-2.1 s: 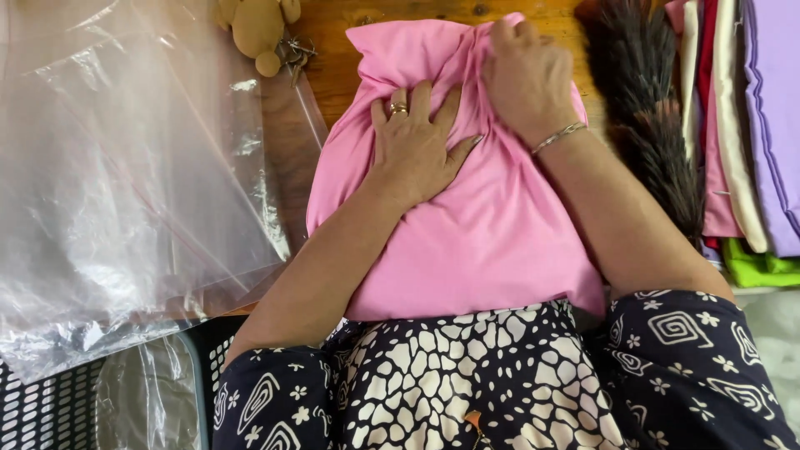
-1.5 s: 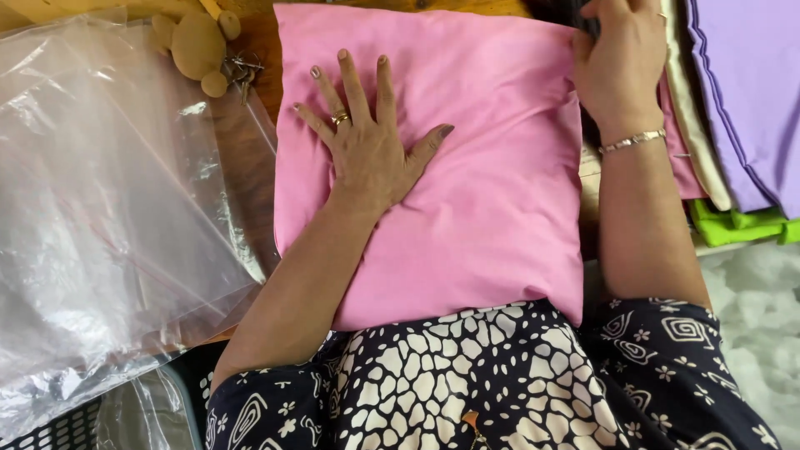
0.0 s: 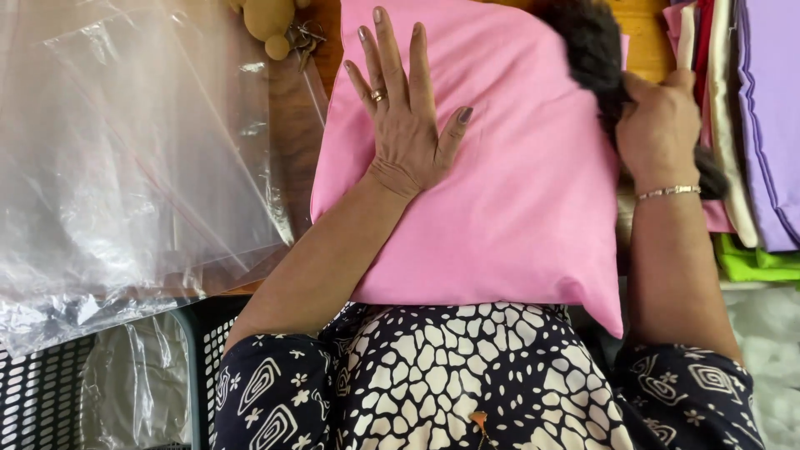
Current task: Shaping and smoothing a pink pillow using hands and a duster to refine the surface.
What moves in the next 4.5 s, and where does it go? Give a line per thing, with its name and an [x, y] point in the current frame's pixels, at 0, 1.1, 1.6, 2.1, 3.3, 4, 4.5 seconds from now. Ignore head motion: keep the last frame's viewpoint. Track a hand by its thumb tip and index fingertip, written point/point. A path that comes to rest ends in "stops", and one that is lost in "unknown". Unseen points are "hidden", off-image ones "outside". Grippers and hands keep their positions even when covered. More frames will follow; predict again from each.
pink pillow: [469, 156] [471, 157] [492, 170] [488, 164] [478, 154] [508, 165] [471, 154]
dark feather duster: [625, 98] [614, 115] [654, 173] [659, 110] [629, 92] [666, 110] [592, 47]
left hand: [466, 110]/[415, 29] [495, 177]/[497, 186] [464, 152]/[446, 120] [504, 169]/[483, 102] [501, 170]/[479, 107] [439, 126]/[430, 140] [498, 281]/[462, 260]
right hand: [640, 104]/[625, 74] [607, 144]/[633, 153] [639, 189]/[665, 162] [668, 100]/[662, 97] [627, 75]/[617, 74] [687, 147]/[693, 86] [560, 38]/outside

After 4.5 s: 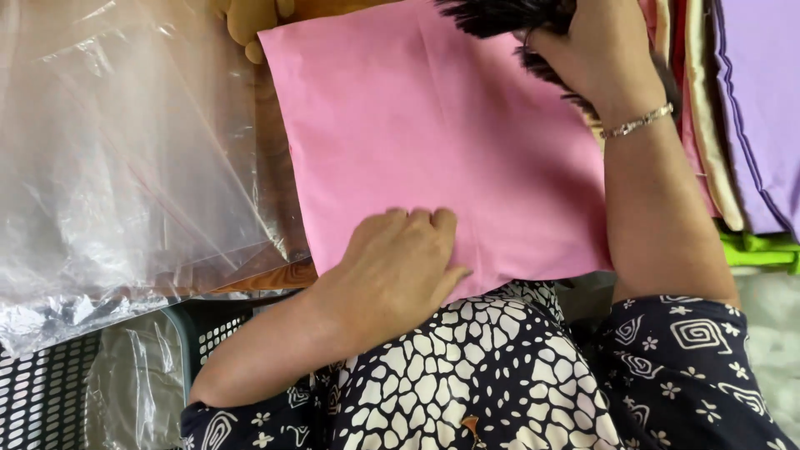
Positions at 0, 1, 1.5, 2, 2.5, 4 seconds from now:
pink pillow: [444, 144] [459, 151] [458, 151] [452, 156] [435, 142] [415, 145]
dark feather duster: [556, 35] [601, 93] [562, 108] [571, 174] [588, 34] [531, 173]
left hand: [474, 268]/[439, 249] [455, 107]/[414, 60] [447, 106]/[404, 104] [421, 79]/[399, 83] [406, 181]/[364, 192] [312, 120]/[311, 99]
right hand: [530, 30]/outside [609, 82]/[588, 63] [579, 106]/[559, 84] [586, 189]/[586, 161] [624, 62]/[633, 17] [542, 181]/[539, 141]

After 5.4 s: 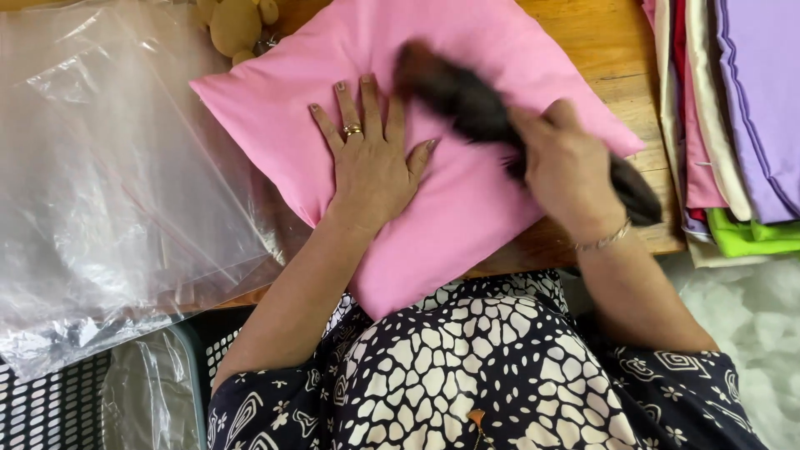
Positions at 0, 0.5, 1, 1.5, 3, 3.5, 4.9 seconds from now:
pink pillow: [419, 138] [408, 139] [420, 147] [407, 148] [439, 134] [431, 142] [461, 135]
dark feather duster: [519, 131] [554, 102] [560, 16] [534, 87] [537, 17] [509, 128] [584, 51]
left hand: [432, 140]/[395, 91] [410, 111]/[402, 123] [476, 160]/[463, 168] [422, 132]/[391, 77] [475, 152]/[445, 121] [425, 92]/[382, 40] [410, 102]/[400, 102]
right hand: [531, 130]/[510, 110] [566, 134]/[570, 100] [595, 5]/outside [539, 85]/[519, 58] [603, 51]/outside [508, 123]/[490, 105] [583, 91]/[607, 42]

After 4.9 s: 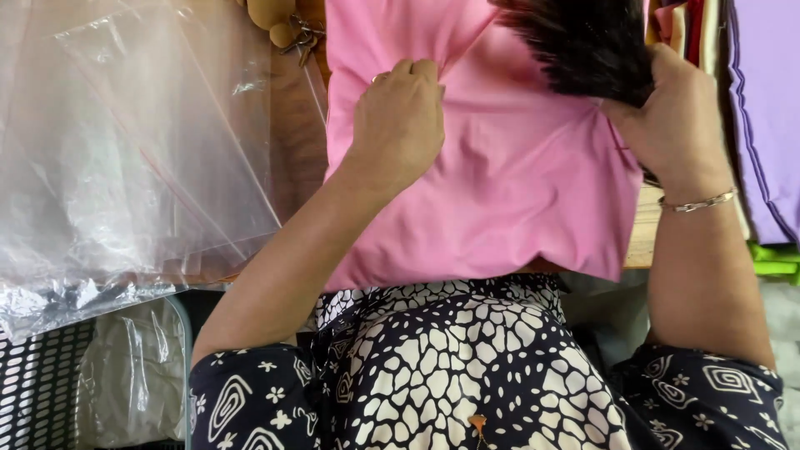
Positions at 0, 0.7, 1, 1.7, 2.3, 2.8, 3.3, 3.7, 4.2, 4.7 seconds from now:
pink pillow: [481, 131] [473, 156] [468, 153] [461, 150] [458, 153] [469, 162] [466, 149] stops
dark feather duster: [606, 63] [635, 106] [528, 140] [571, 102] [615, 138] [617, 143] [591, 127] [571, 114] [506, 121] [647, 75]
left hand: [436, 94]/[426, 93] [468, 109]/[446, 55] [468, 115]/[443, 56] [440, 92]/[400, 26] [466, 111]/[429, 58] [419, 60]/[404, 72] [426, 154]/[390, 145] [452, 107]/[424, 65] [435, 117]/[428, 76] [444, 113]/[411, 73]
right hand: [601, 101]/[629, 56] [642, 102]/[639, 83] [542, 149]/[514, 122] [577, 113]/[564, 85] [621, 154]/[614, 125] [614, 172]/[623, 150] unknown

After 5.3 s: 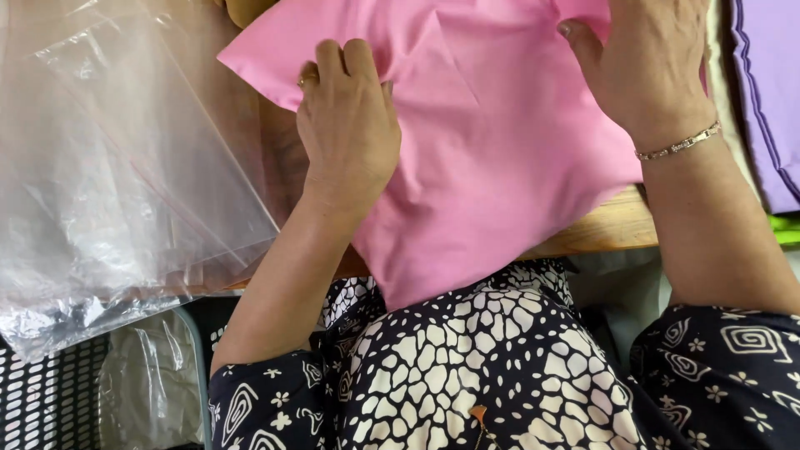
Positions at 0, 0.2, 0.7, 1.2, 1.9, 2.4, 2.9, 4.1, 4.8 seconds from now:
pink pillow: [462, 125] [453, 126] [440, 123] [442, 132] [451, 137] [462, 140] [471, 139] [447, 127] [439, 124]
left hand: [387, 90]/[365, 64] [446, 97]/[413, 42] [464, 133]/[454, 83] [463, 140]/[454, 88] [470, 135]/[451, 85] [435, 107]/[418, 92] [443, 175]/[411, 153] [457, 61]/[439, 39] [445, 55]/[424, 19]
right hand: [568, 31]/outside [498, 98]/[536, 35] [473, 148]/[497, 95] [489, 161]/[512, 113] [510, 157]/[528, 106] [597, 166]/[604, 133] [561, 53]/outside [524, 56]/[537, 34] [490, 113]/[504, 108]

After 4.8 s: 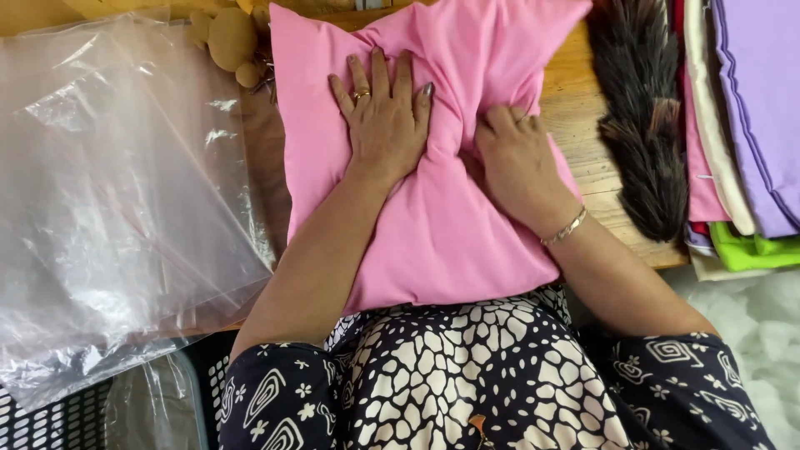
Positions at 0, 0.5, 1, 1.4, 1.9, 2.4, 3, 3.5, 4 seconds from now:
pink pillow: [425, 156] [436, 149] [437, 162] [430, 169] [428, 157] [435, 149] [449, 162] [446, 163] [440, 167]
left hand: [428, 90]/[406, 54] [398, 76]/[396, 49] [453, 107]/[428, 60] [453, 130]/[446, 108] [440, 86]/[414, 40] [451, 96]/[425, 39] [406, 84]/[357, 50] [417, 102]/[397, 88] [455, 119]/[405, 69]
right hand: [476, 145]/[490, 139] [427, 215]/[431, 197] [483, 184]/[466, 168] [491, 130]/[488, 118] [439, 173]/[440, 121] [460, 162]/[472, 99] [504, 146]/[507, 90] [470, 137]/[478, 97] [492, 102]/[486, 89]

